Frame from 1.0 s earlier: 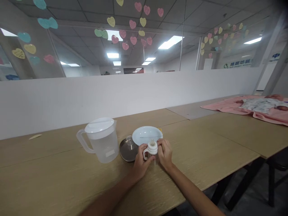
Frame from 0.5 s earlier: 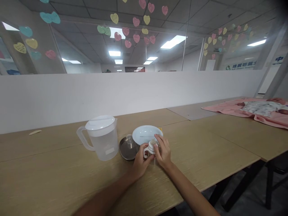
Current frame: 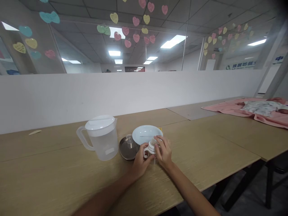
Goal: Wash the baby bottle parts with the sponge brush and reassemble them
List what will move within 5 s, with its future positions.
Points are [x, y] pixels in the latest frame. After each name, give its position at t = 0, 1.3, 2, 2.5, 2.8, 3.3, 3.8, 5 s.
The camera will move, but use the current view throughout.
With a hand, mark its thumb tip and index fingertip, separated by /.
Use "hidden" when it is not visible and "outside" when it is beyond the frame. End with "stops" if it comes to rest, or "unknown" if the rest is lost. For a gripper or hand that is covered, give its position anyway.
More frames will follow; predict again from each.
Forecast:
right hand: [157, 145]/[154, 138] [157, 143]/[157, 143] [157, 144]/[155, 144] [166, 140]/[162, 140] [158, 145]/[157, 138] [160, 149]/[158, 145] [156, 149]/[154, 141] [151, 148]/[153, 143]

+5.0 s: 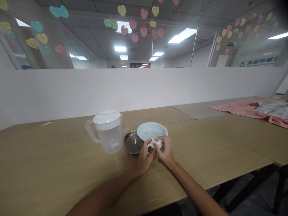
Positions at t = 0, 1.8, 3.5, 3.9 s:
clear dome bottle cap: [134, 136] [151, 134] [156, 140] [155, 139]
left hand: [157, 149]/[154, 141] [152, 137]/[147, 131] [154, 147]/[153, 135] [159, 144]/[152, 126]

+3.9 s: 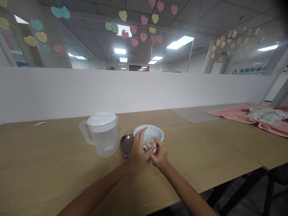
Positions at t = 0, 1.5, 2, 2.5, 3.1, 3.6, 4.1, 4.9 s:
left hand: [156, 147]/[149, 129] [169, 147]/[170, 119] [151, 147]/[156, 136] [150, 145]/[156, 137] [150, 153]/[153, 136] [151, 150]/[153, 136] [151, 149]/[152, 139] [152, 154]/[148, 139]

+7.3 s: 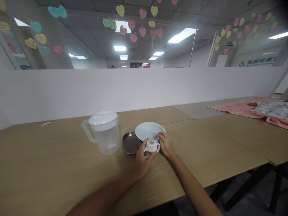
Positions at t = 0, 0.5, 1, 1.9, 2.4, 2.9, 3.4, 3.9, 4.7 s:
baby bottle with white handles: [151, 153] [148, 153] [145, 153] stops
white bottle collar ring: [152, 143] [150, 145] [145, 143] [146, 145] [147, 142] [154, 124] [162, 121] [156, 124] [156, 132]
clear dome bottle cap: [157, 137] [147, 129] [147, 129] hidden hidden hidden hidden hidden hidden
clear bottle nipple with straw: [152, 140] [150, 141] [146, 139] [146, 141] [148, 138] [151, 126] [148, 123] hidden hidden
left hand: [155, 152]/[149, 139] [152, 153]/[147, 140] [150, 152]/[139, 136] [151, 155]/[145, 140] [150, 154]/[145, 140] [150, 128]/[150, 130] [146, 125]/[146, 126] [149, 130]/[145, 121] [157, 134]/[159, 128]
right hand: [160, 138]/[155, 138] [146, 147]/[148, 142] [141, 152]/[144, 142] [151, 151]/[142, 132] [146, 144]/[141, 135] [156, 123]/[155, 120] [166, 120]/[166, 121] [157, 124]/[158, 121] [158, 122]/[156, 123]

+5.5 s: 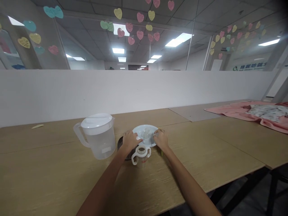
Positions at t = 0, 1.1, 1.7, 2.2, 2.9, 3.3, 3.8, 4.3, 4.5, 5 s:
translucent lidded pitcher: [100, 137] [100, 137] [113, 128] [116, 127] [115, 121] [114, 129] [118, 130] [110, 128] [110, 129] [106, 132]
left hand: [141, 140]/[137, 137] [85, 116]/[81, 122] [121, 121]/[108, 108] [132, 133]/[119, 107] [128, 127]/[119, 103] [131, 140]/[129, 113] [126, 137]/[124, 109] [112, 114]/[96, 103] [112, 114]/[95, 106] [112, 116]/[91, 108]

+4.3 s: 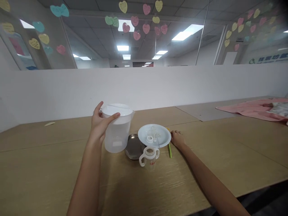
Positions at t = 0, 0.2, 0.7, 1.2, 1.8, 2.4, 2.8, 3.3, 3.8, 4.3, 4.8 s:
clear bottle nipple with straw: hidden hidden hidden hidden hidden hidden hidden [147, 126] [152, 113] [149, 119] [147, 118]
translucent lidded pitcher: [117, 128] [117, 128] [113, 131] [114, 133] [110, 134] stops
yellow sponge brush with green handle: [170, 144] [170, 144] [170, 144] [170, 144] [170, 144] [170, 144] [167, 142] [169, 138] [178, 119] [165, 123] [165, 120]
left hand: [119, 113]/[103, 102] [119, 113]/[101, 104] [119, 115]/[98, 107] [117, 120]/[106, 112] [111, 125]/[92, 111] [158, 133]/[158, 136] [160, 138]/[158, 137] [151, 124]/[151, 121] [148, 125]/[151, 115] [151, 118]/[150, 120] [149, 120]/[148, 118]
right hand: [171, 134]/[172, 134] [171, 134]/[172, 134] [171, 135]/[172, 135] [171, 134]/[172, 134] [172, 132]/[174, 136] [169, 139]/[170, 142] [167, 140]/[168, 141] [168, 136]/[170, 137] [177, 122]/[176, 120] [168, 129]/[163, 123] [168, 128]/[164, 121]

